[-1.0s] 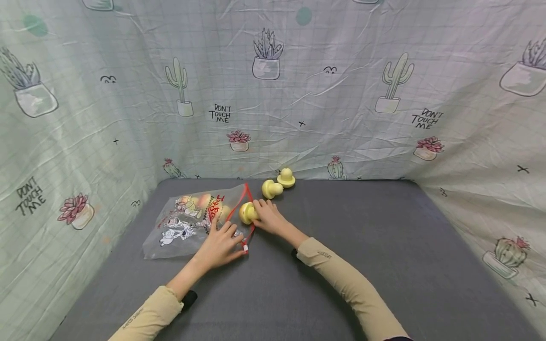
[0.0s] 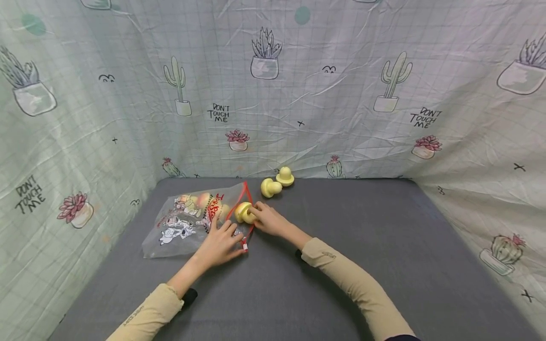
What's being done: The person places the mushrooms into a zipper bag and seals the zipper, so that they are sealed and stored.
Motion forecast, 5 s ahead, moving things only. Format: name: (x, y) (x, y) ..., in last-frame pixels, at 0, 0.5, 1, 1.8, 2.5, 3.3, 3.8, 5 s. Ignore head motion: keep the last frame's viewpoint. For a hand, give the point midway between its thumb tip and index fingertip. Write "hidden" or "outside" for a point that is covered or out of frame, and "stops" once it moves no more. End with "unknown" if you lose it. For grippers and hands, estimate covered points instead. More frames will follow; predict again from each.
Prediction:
yellow toy mushroom: (245, 212) (242, 214) (240, 213) (238, 208) (236, 206) (235, 202) (230, 202) (230, 203)
right hand: (249, 218) (245, 223) (241, 223) stops

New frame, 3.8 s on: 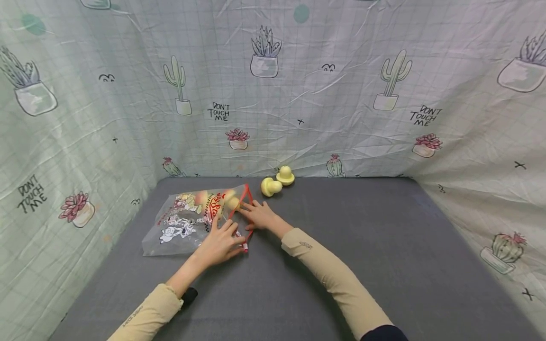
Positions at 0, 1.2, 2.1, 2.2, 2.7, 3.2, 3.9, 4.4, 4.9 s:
right hand: (238, 220) (240, 220) (255, 213) (256, 211) (266, 197) (269, 187) stops

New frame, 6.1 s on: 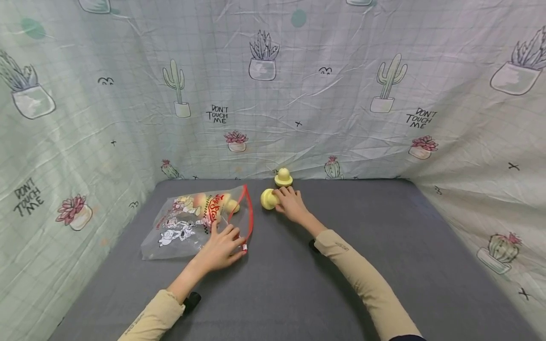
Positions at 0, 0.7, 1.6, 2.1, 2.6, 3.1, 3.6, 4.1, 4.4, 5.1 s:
yellow toy mushroom: (270, 199) (260, 209) (242, 220) (238, 219) (238, 218) (239, 220) (237, 219) (232, 216) stops
right hand: (272, 199) (262, 209) (245, 220) (239, 220) (241, 220) (247, 225) (241, 227) (238, 230) stops

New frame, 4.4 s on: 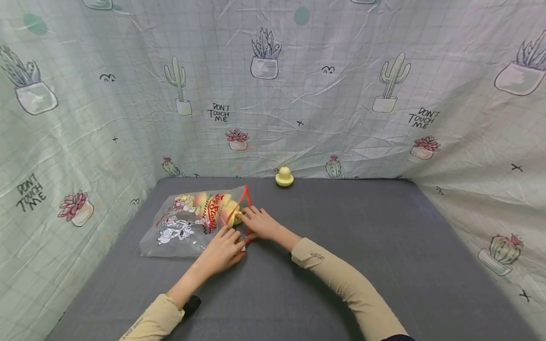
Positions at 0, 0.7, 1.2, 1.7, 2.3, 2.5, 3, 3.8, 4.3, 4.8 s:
right hand: (238, 229) (235, 232) (234, 232) (231, 229) (229, 229) (229, 228) (234, 225) (259, 208) (275, 193) (281, 177)

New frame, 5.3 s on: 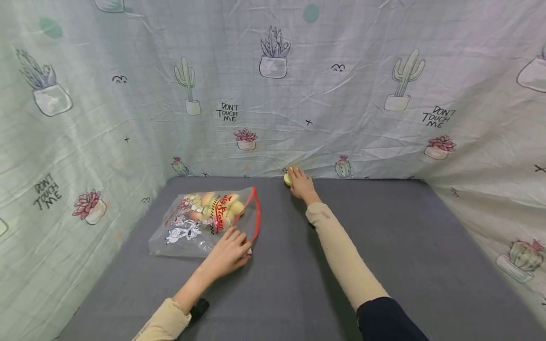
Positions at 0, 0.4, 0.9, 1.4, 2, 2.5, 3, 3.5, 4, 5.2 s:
yellow toy mushroom: (291, 177) (291, 180) (290, 182) (291, 183) (291, 189) (290, 193) (285, 198) (280, 204) (274, 211) (253, 224)
right hand: (288, 175) (288, 178) (288, 182) (288, 184) (289, 189) (287, 193) (283, 200) (279, 207) (275, 213) (257, 225)

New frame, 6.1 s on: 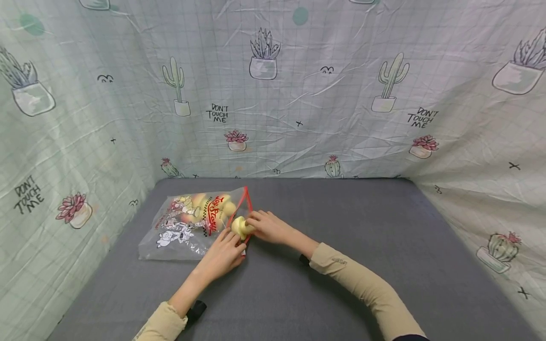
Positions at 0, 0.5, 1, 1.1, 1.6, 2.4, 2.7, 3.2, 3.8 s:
yellow toy mushroom: (241, 226) (240, 226) (237, 224) (236, 223) (234, 222) (233, 219) (232, 220) (229, 219) (225, 219)
right hand: (247, 230) (245, 234) (244, 235) (243, 234) (234, 231) (240, 232) (241, 231) (235, 234) (232, 237)

